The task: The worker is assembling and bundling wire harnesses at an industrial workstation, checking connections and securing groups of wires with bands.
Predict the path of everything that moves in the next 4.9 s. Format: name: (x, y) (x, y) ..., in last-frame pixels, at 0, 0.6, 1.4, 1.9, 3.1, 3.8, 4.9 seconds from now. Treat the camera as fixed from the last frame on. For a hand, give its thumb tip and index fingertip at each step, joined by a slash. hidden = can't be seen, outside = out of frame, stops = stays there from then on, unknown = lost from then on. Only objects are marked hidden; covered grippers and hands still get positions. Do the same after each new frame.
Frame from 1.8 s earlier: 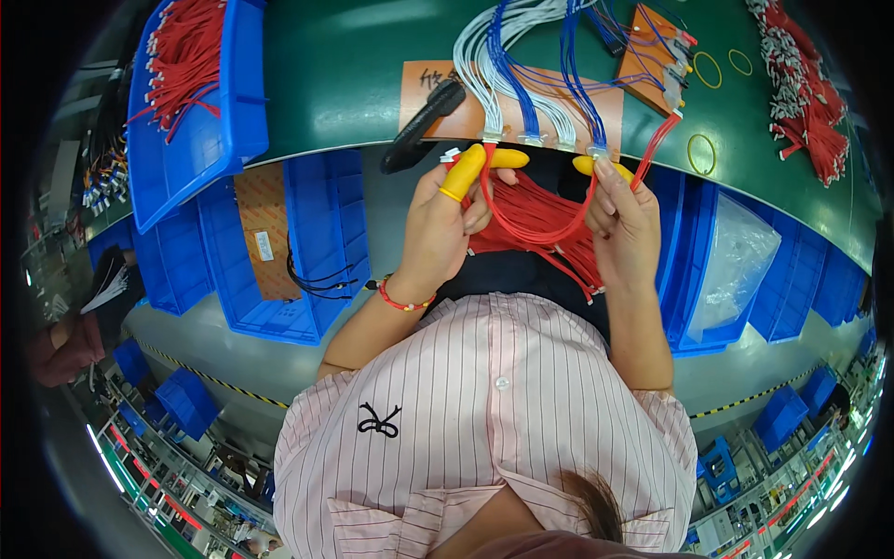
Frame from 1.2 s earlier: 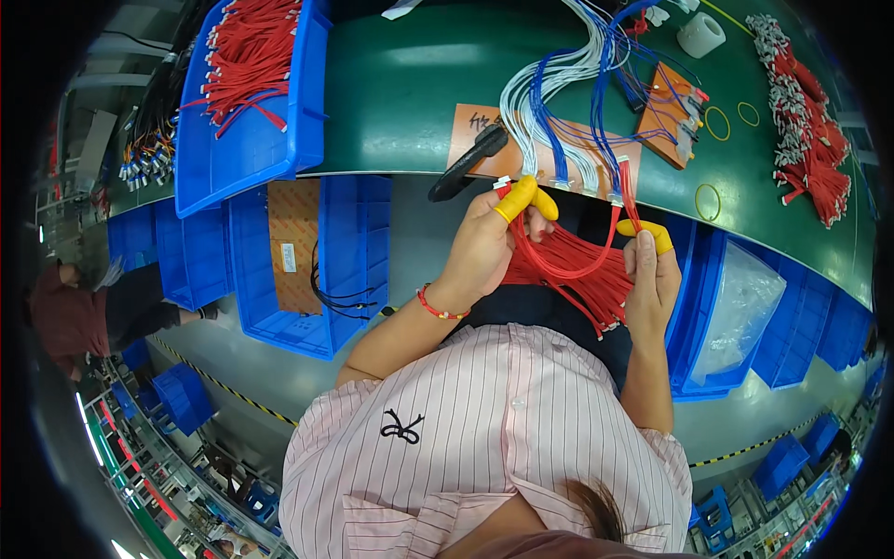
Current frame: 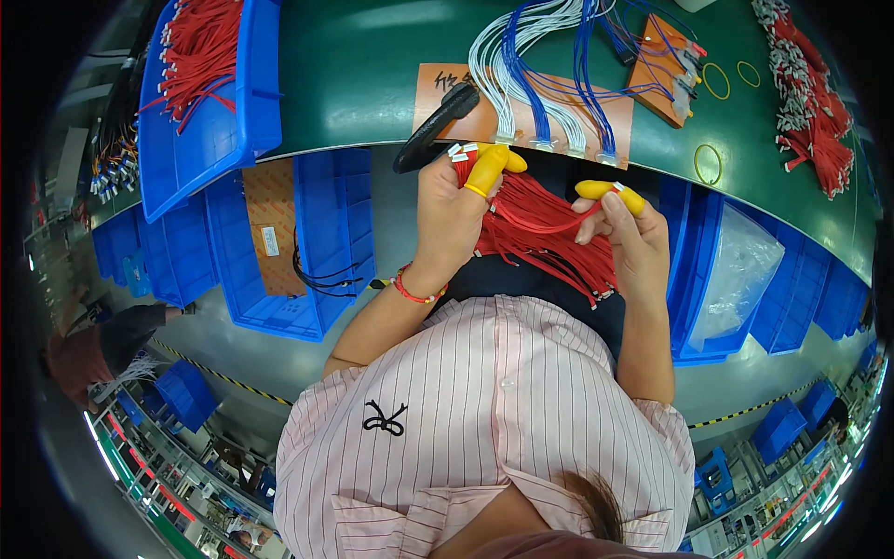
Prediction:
bunch of red wire harnesses: (462, 164) (442, 186) (475, 161) (492, 213) (465, 166) (443, 181) (489, 210)
red wire harness: (542, 228) (546, 244) (554, 240) (561, 240) hidden hidden hidden
red wire harness: hidden hidden hidden (552, 205) (541, 240) (544, 245) (561, 241)
left hand: (497, 154)/(514, 156) (458, 165)/(501, 163) (496, 144)/(522, 169) (504, 202)/(508, 241) (499, 155)/(519, 163) (462, 162)/(506, 158) (507, 194)/(516, 235)
right hand: (613, 194)/(588, 188) (618, 171)/(586, 177) (527, 183)/(537, 174) (559, 202)/(549, 204) (608, 210)/(593, 199) (618, 173)/(589, 175) (544, 191)/(550, 184)

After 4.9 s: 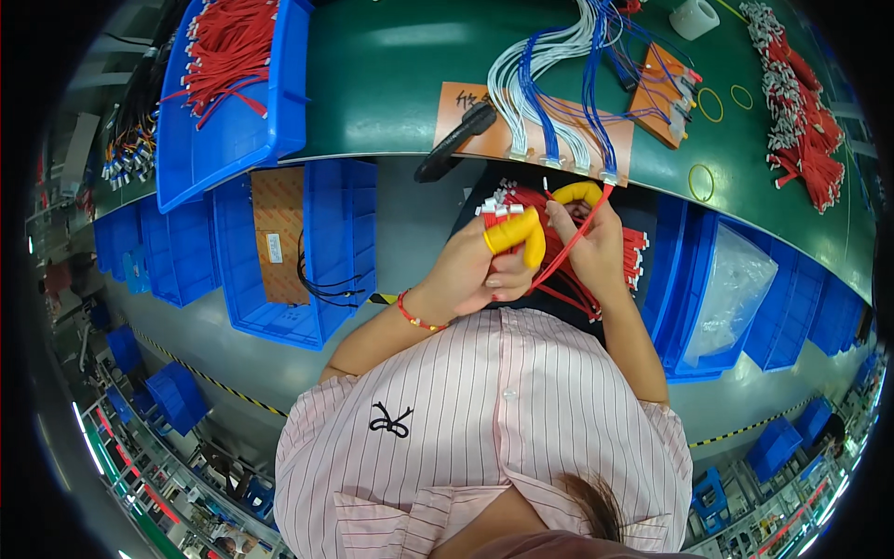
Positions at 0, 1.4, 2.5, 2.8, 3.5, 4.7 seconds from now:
bunch of red wire harnesses: (500, 221) (478, 176) (458, 196) (494, 183) (492, 226) (474, 180)
red wire harness: (570, 217) (547, 250) (549, 246) (564, 247) hidden hidden
red wire harness: hidden hidden hidden hidden (574, 222) (542, 242)
left hand: (517, 207)/(525, 245) (510, 168)/(532, 178) (479, 173)/(510, 176) (514, 157)/(547, 178) (519, 221)/(540, 229) (509, 172)/(523, 171)
right hand: (550, 207)/(555, 201) (610, 206)/(583, 203) (630, 184)/(596, 181) (550, 200)/(561, 194) (575, 216)/(569, 210) (598, 206)/(578, 199)

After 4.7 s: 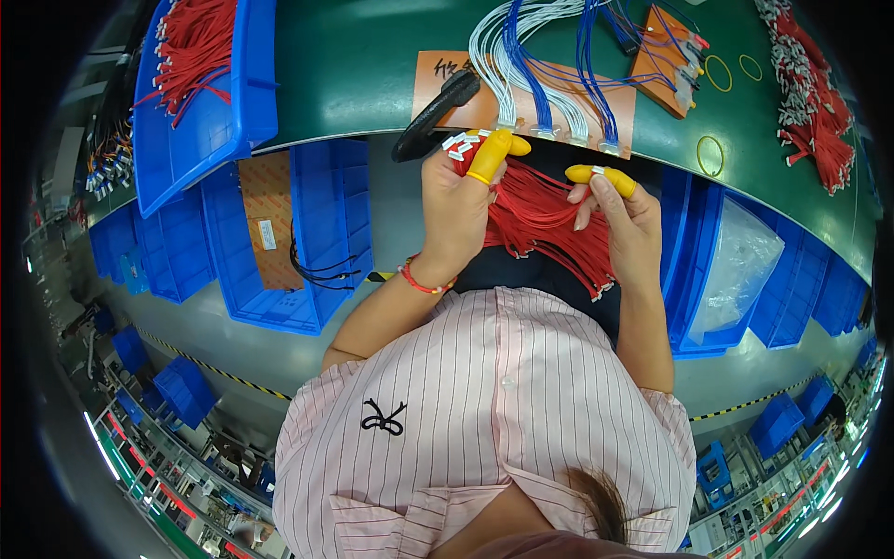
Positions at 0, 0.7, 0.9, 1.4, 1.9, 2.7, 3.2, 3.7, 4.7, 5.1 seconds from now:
bunch of red wire harnesses: (461, 155) (442, 171) (450, 167) (478, 153) (499, 233) (464, 157) (461, 150) (450, 170) (455, 160) (477, 153)
red wire harness: (538, 219) (550, 231) (545, 229) (555, 225) hidden hidden hidden hidden hidden hidden
red wire harness: hidden hidden hidden hidden (573, 197) (573, 207) (547, 232) (549, 232) (550, 230) (562, 227)
left hand: (499, 144)/(515, 143) (456, 147)/(499, 148) (470, 145)/(512, 150) (501, 130)/(534, 147) (524, 213)/(540, 245) (499, 146)/(511, 148) (488, 135)/(514, 145) (468, 152)/(509, 153) (476, 142)/(512, 147) (499, 130)/(531, 148)
right hand: (599, 180)/(576, 172) (621, 161)/(594, 162) (622, 158)/(593, 157) (539, 172)/(544, 162) (570, 191)/(567, 185) (665, 210)/(647, 195) (614, 174)/(589, 170) (616, 163)/(592, 167) (585, 178)/(572, 171) (535, 180)/(539, 173)

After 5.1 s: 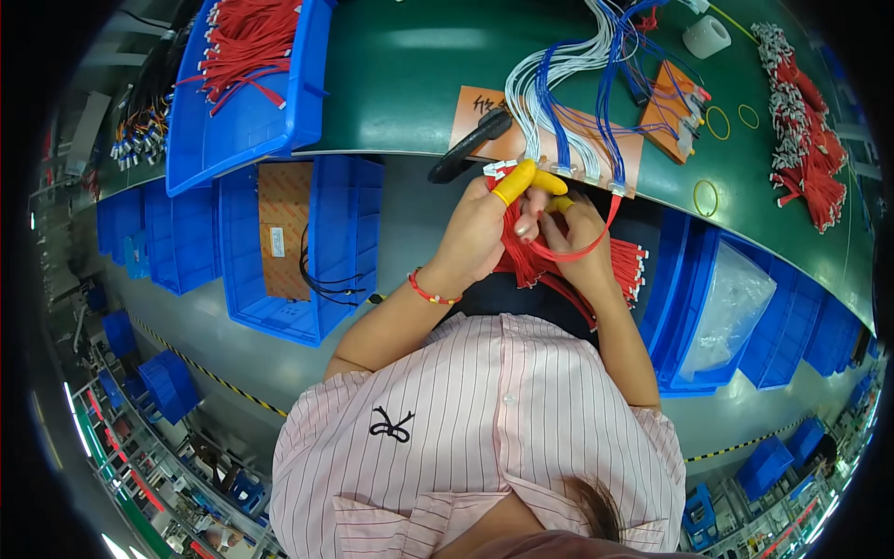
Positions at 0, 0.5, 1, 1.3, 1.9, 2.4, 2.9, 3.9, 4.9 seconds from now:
bunch of red wire harnesses: (500, 184) (519, 236) (513, 207) (489, 189) (489, 188) (482, 179) (477, 192) (478, 195) (524, 280)
red wire harness: hidden (594, 227) (567, 235) (574, 232) (550, 243) (545, 249) (553, 250) (557, 257) hidden
left hand: (522, 166)/(548, 184) (541, 228)/(550, 263) (541, 204)/(564, 204) (522, 184)/(539, 194) (523, 178)/(538, 187) (510, 170)/(537, 178) (495, 178)/(530, 193) (498, 179)/(533, 194) (539, 273)/(545, 301)
right hand: (546, 215)/(551, 209) (604, 221)/(593, 214) (570, 243)/(563, 231) (633, 245)/(626, 236) (605, 222)/(585, 212) (603, 202)/(581, 201) (620, 203)/(594, 207) (623, 211)/(602, 206) (562, 220)/(566, 218)

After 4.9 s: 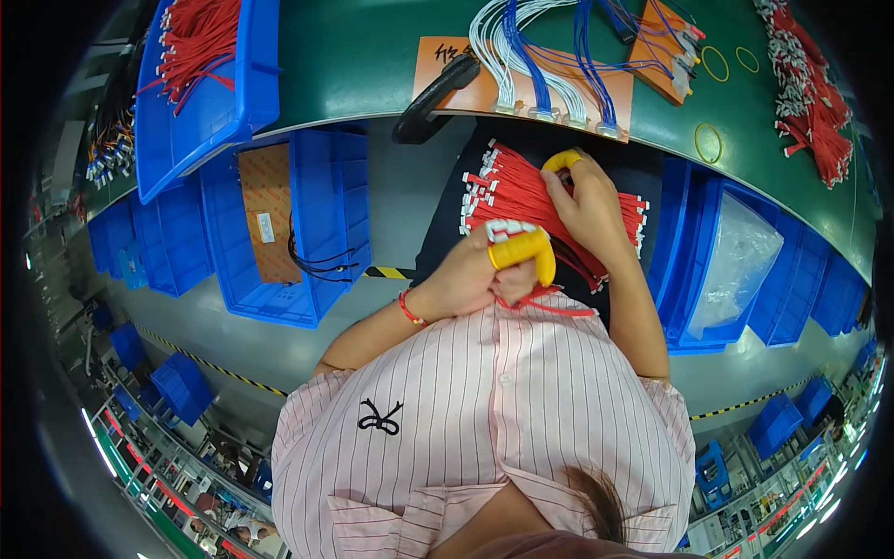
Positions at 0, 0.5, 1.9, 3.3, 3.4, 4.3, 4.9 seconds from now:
bunch of red wire harnesses: (511, 240) (473, 177) (459, 139) (460, 156) (462, 150) (509, 202) (482, 180)
red wire harness: (559, 189) (544, 191) (547, 212) (546, 216) (548, 216) (564, 236) hidden
red wire harness: hidden hidden hidden hidden hidden (557, 168) (549, 201)
left hand: (527, 232)/(537, 262) (499, 163)/(528, 155) (491, 128)/(515, 130) (476, 137)/(516, 148) (483, 131)/(520, 140) (527, 184)/(542, 220) (511, 176)/(539, 153)
right hand: (551, 172)/(555, 171) (550, 190)/(557, 185) (611, 158)/(589, 155) (619, 144)/(596, 141) (619, 147)/(596, 143) (565, 167)/(569, 161) (551, 194)/(548, 189)

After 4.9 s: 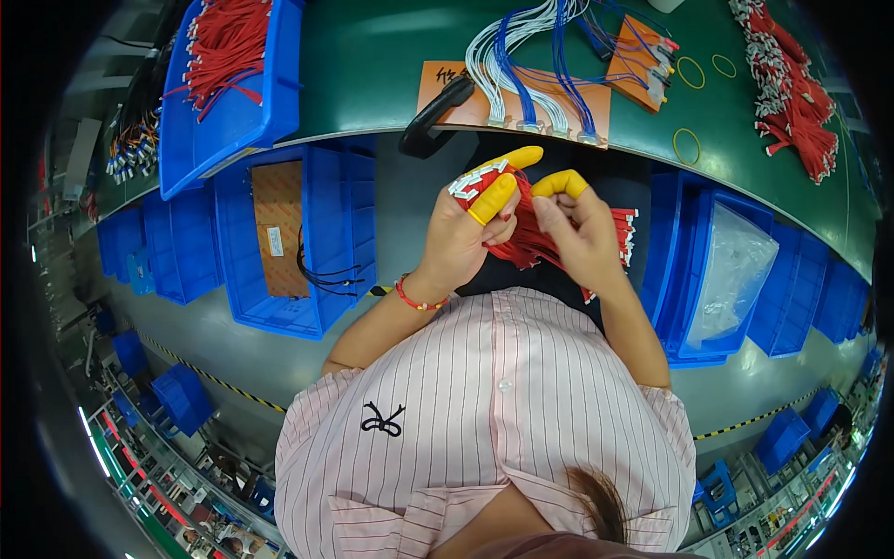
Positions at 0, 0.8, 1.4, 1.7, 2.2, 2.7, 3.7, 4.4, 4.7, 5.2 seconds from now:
bunch of red wire harnesses: (476, 186) (455, 155) (453, 152) (451, 177) (452, 155) (469, 146) (454, 154) (456, 149) (450, 152) (436, 166)
red wire harness: hidden hidden hidden hidden hidden hidden (554, 199) (533, 215) (536, 212) (538, 222)
left hand: (502, 181)/(528, 162) (489, 147)/(500, 151) (474, 140)/(501, 147) (466, 155)/(501, 156) (473, 143)/(502, 141) (491, 139)/(513, 154) (485, 145)/(504, 149) (488, 138)/(505, 146) (471, 142)/(501, 143) (457, 155)/(492, 153)
right hand: (540, 200)/(538, 197) (623, 204)/(610, 187) (593, 165)/(577, 162) (598, 157)/(578, 159) (598, 160)/(576, 158) (524, 188)/(535, 184) (625, 201)/(617, 191) (591, 171)/(569, 168) (597, 158)/(578, 157) (604, 154)/(582, 156)

